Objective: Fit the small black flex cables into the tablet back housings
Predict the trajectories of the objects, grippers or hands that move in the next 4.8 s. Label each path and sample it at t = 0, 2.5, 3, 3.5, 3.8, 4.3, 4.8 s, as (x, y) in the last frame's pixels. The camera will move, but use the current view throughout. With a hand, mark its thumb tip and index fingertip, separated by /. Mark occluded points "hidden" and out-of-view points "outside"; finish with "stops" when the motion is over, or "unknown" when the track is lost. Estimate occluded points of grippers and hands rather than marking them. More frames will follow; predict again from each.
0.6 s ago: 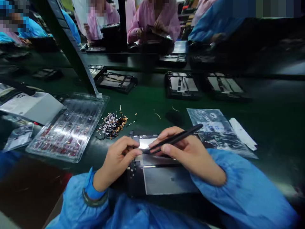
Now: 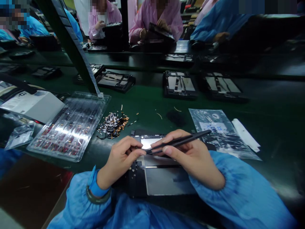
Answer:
black tweezers: (180, 141) (197, 159) (186, 170) (174, 182) (175, 182) (178, 183) (171, 175)
small black flex cable: hidden hidden (75, 112) (112, 118) (158, 144) (158, 144) (157, 151)
right hand: (160, 149)/(164, 145) (193, 159)/(181, 151) unknown

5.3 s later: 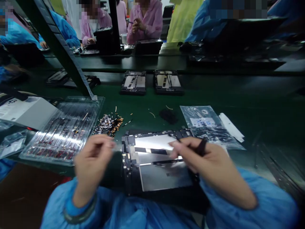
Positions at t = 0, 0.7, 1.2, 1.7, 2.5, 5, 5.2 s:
small black flex cable: (171, 149) (159, 134) (158, 134) (164, 138) (167, 135) hidden hidden
right hand: (172, 143)/(171, 154) (169, 139)/(161, 135) (168, 138)/(161, 136) (185, 142)/(172, 140) (185, 140)/(173, 137) unknown

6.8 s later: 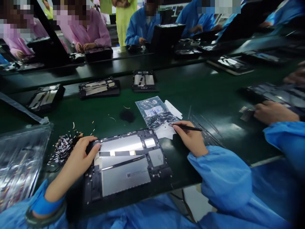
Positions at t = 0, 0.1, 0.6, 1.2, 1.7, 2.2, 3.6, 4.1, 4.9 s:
black tweezers: (187, 127) (186, 127) (185, 127) (166, 131) (131, 139) (132, 130) outside outside outside
black tablet housing with silver panels: (126, 165) (117, 170) stops
left hand: (98, 144)/(96, 139) (99, 144)/(97, 140) (100, 143)/(98, 140) (117, 157)/(119, 145) (123, 163)/(121, 157) (110, 153)/(113, 148) outside outside outside
right hand: (174, 127)/(174, 125) (174, 126)/(174, 124) (174, 125)/(172, 124) (150, 133)/(151, 133) (122, 138)/(126, 139) (122, 131)/(126, 133) outside outside unknown

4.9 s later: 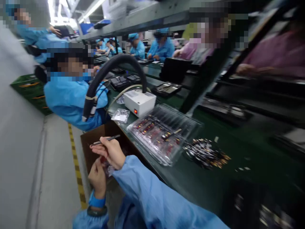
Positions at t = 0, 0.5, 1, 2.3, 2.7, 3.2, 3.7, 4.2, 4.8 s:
black tweezers: (106, 140) hidden hidden hidden hidden outside outside outside outside
small black flex cable: hidden hidden (198, 117) outside outside outside outside outside outside
left hand: (100, 158)/(101, 158) (182, 136)/(179, 134) (202, 131)/(194, 128) outside outside outside unknown

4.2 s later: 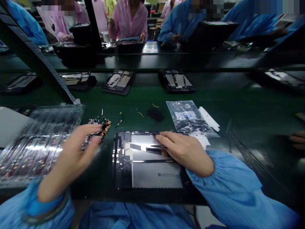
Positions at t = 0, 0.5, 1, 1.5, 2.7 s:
black tweezers: (156, 148) (164, 147) hidden hidden (209, 160)
black tablet housing with silver panels: (153, 161) (153, 161) (153, 161) (153, 161) (118, 137)
black foam pad: (153, 197) (153, 197) (153, 197) (153, 197) (172, 171)
small black flex cable: (153, 134) (158, 136) (162, 137) (162, 137) hidden
left hand: (113, 142)/(118, 133) (145, 138)/(157, 136) (145, 140)/(157, 138) (146, 140)/(157, 138) (146, 153)/(137, 160)
right hand: (164, 142)/(159, 138) (172, 140)/(163, 139) (181, 141)/(170, 138) (181, 142)/(170, 139) (187, 160)/(181, 158)

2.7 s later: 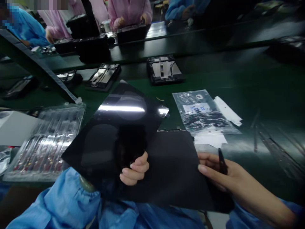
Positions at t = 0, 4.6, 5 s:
black tweezers: (222, 162) (256, 140) (252, 133)
black tablet housing with silver panels: (164, 69) (156, 170) (152, 167)
left hand: (145, 153)/(135, 162) (118, 127)/(117, 129) (127, 137)/(122, 130)
right hand: (194, 162)/(188, 158) (228, 133)/(227, 131) (228, 126)/(223, 125)

